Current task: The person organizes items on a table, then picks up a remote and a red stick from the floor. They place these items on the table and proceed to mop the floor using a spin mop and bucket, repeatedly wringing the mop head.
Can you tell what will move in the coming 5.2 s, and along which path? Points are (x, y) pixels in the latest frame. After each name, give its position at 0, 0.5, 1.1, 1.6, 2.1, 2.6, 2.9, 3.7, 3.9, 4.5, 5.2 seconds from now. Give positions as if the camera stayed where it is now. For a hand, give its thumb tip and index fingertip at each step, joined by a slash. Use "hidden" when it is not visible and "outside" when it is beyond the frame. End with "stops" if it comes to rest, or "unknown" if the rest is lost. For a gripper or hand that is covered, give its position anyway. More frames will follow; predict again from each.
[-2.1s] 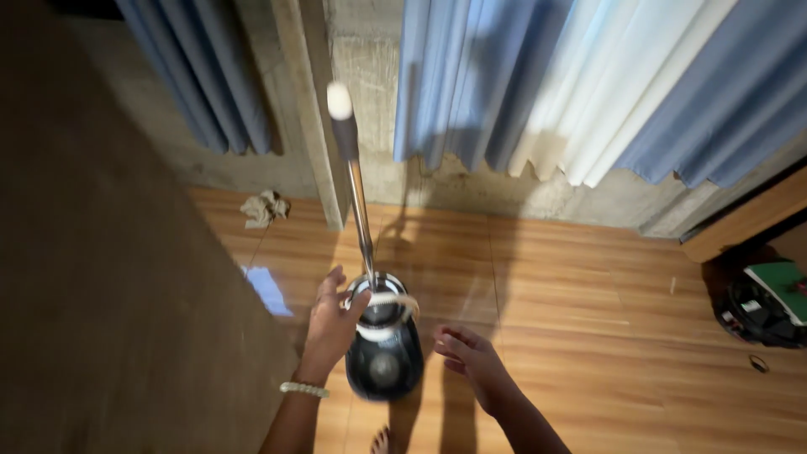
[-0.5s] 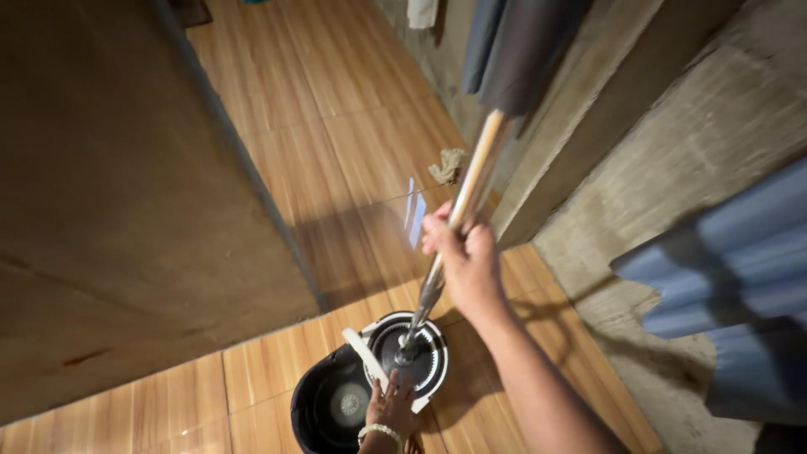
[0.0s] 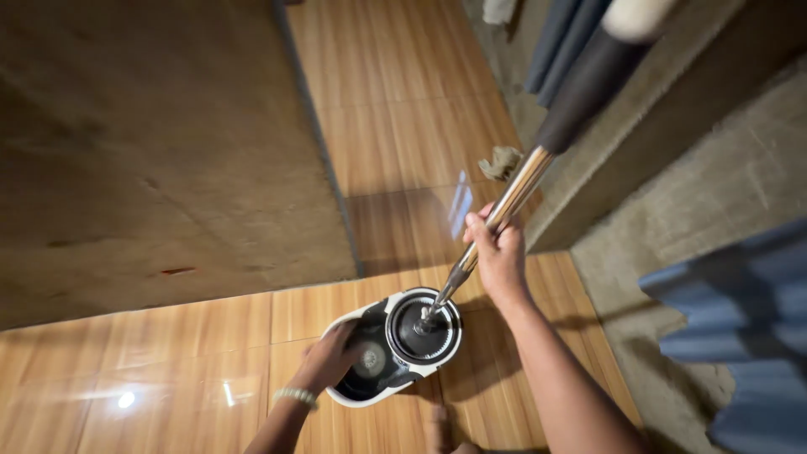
spin mop with metal pole: (485, 233) (374, 263) (343, 263) (382, 240) (411, 282) (404, 307) (406, 294) (234, 278) (180, 295) (52, 265) (86, 272)
black and white mop bucket: (388, 347) (339, 360) stops
left hand: (363, 349)/(357, 316) (388, 233)/(355, 207) (323, 268)/(270, 244) (373, 345)/(378, 353) (372, 356)/(372, 354) (354, 390)/(359, 387) (350, 405)/(348, 411) (223, 251)/(217, 252) (167, 257)/(168, 271) outside outside
right hand: (471, 219)/(480, 219) (365, 286)/(362, 273) (337, 292)/(348, 294) (360, 281)/(364, 272) (354, 330)/(358, 334) (339, 354)/(348, 360) (340, 348)/(347, 349) (274, 320)/(272, 307) (238, 331)/(226, 311) (208, 318)/(233, 308) (194, 328)/(213, 310)

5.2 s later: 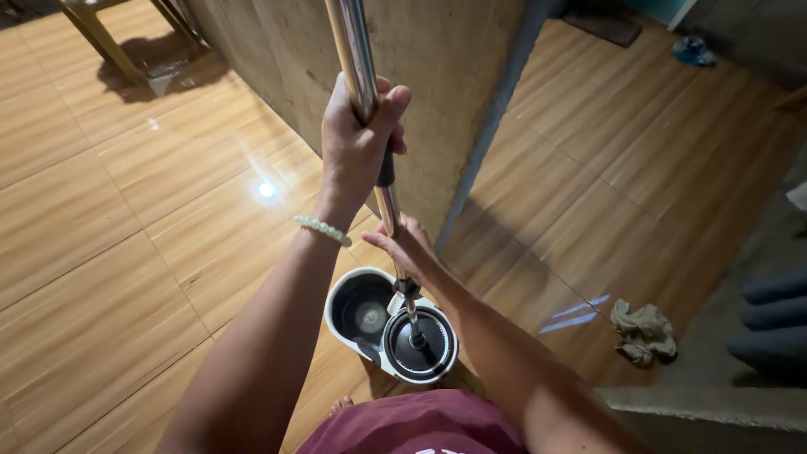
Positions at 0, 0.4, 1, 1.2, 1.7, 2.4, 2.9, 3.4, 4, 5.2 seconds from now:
spin mop with metal pole: (382, 170) (364, 191) (315, 152) (313, 170) (360, 219) (370, 203) (380, 258) (355, 206) (383, 224) (364, 245)
left hand: (402, 103)/(385, 105) (389, 133)/(364, 144) outside/(321, 2) (335, 69)/(296, 65) (379, 217)/(357, 222) (386, 187)/(364, 204) (394, 248)/(377, 258) (382, 193)/(363, 202) (405, 201)/(385, 216) (390, 227)/(372, 243)
right hand: (365, 234)/(380, 236) (352, 245)/(363, 252) (280, 158)/(307, 190) (299, 207)/(308, 220) (346, 254)/(348, 243) (347, 244)/(351, 230) (364, 287)/(367, 278) (350, 235)/(347, 225) (368, 250)/(369, 242) (350, 272)/(356, 263)

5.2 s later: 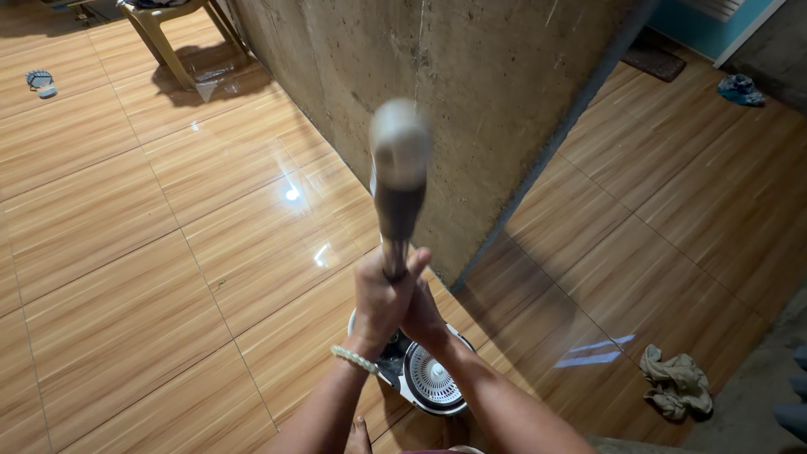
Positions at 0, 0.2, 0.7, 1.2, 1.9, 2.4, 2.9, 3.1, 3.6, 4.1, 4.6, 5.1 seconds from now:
spin mop with metal pole: (396, 267) (390, 226) (395, 245) (380, 288) (369, 246) (343, 241) (370, 288) (369, 301) (381, 299) (363, 231) (379, 233) (376, 293)
left hand: (428, 255)/(407, 269) (437, 223)/(406, 235) (428, 228)/(405, 239) (405, 274)/(396, 284) (412, 234)/(400, 245) (416, 221)/(403, 244) (410, 269)/(398, 283) (406, 284)/(396, 298) (414, 285)/(404, 293) (424, 214)/(406, 226) (471, 220)/(443, 232) (432, 275)/(416, 292)
right hand: (377, 291)/(383, 282) (371, 268)/(379, 271) (369, 284)/(380, 273) (369, 312)/(377, 297) (359, 279)/(365, 263) (361, 304)/(359, 304) (360, 323)/(363, 300) (366, 334)/(372, 305) (376, 317)/(384, 300) (371, 279)/(373, 268) (371, 286)/(370, 273) (368, 314)/(359, 300)

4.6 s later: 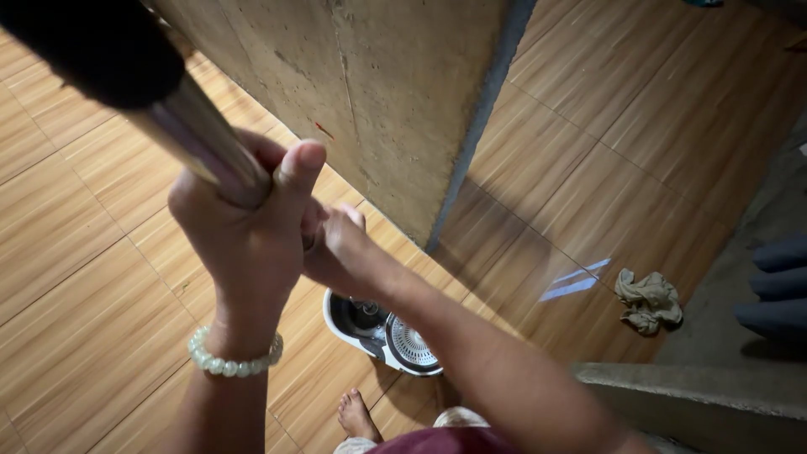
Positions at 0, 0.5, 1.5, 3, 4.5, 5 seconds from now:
spin mop with metal pole: (246, 183) (279, 251) (361, 304) (331, 265) (320, 157) (305, 97)
left hand: (317, 144)/(296, 164) (328, 221)/(314, 242) (383, 280)/(375, 284) (358, 234)/(343, 232) (334, 68)/(325, 93) outside
right hand: (273, 244)/(273, 231) (282, 275)/(274, 263) (348, 302)/(353, 281) (324, 275)/(331, 255) (323, 223)/(337, 213) (293, 120)/(314, 122)

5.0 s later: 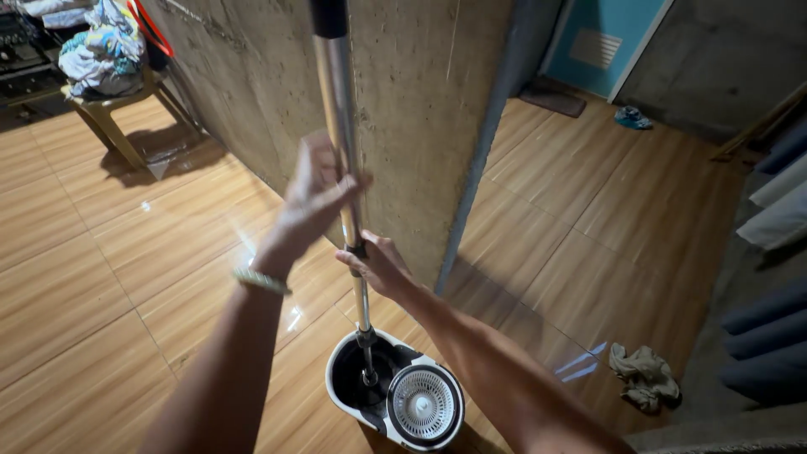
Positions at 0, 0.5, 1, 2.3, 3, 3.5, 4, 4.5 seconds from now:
spin mop with metal pole: (353, 240) (373, 229) (356, 205) (435, 216) (423, 256) (446, 263) (458, 268) (472, 323)
left hand: (364, 175)/(347, 144) (360, 258)/(361, 226) (371, 252)/(354, 251) (449, 258)/(425, 251) (443, 311)/(428, 302) (458, 323)/(445, 315) (466, 326)/(448, 321) (478, 364)/(466, 350)
right hand: (336, 253)/(351, 254) (353, 232)/(361, 232) (345, 209)/(354, 202) (405, 322)/(402, 299) (407, 369)/(412, 341) (415, 375)/(417, 355) (425, 374)/(427, 356) (443, 382)/(442, 380)

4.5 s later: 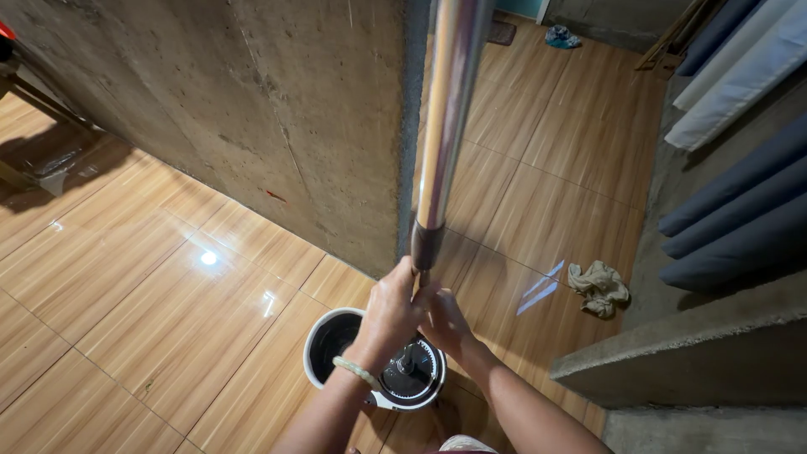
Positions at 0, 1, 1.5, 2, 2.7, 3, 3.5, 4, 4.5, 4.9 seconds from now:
spin mop with metal pole: (426, 242) (395, 293) (407, 247) (411, 280) (340, 221) (355, 237) (368, 289) (380, 302) (354, 260) (382, 323)
left hand: (436, 281)/(422, 271) (410, 336)/(408, 312) (410, 304)/(403, 246) (425, 309)/(420, 289) (401, 216)/(391, 205) (409, 219)/(392, 251) (406, 279)/(400, 296) (417, 293)/(405, 307) (404, 256)/(394, 279) (415, 310)/(403, 325)
right hand: (410, 304)/(410, 302) (367, 314)/(377, 308) (366, 253)/(382, 268) (383, 289)/(394, 299) (330, 262)/(332, 239) (346, 278)/(352, 273) (356, 320)/(357, 306) (363, 321)/(365, 298) (346, 311)/(350, 275) (364, 328)/(364, 310)

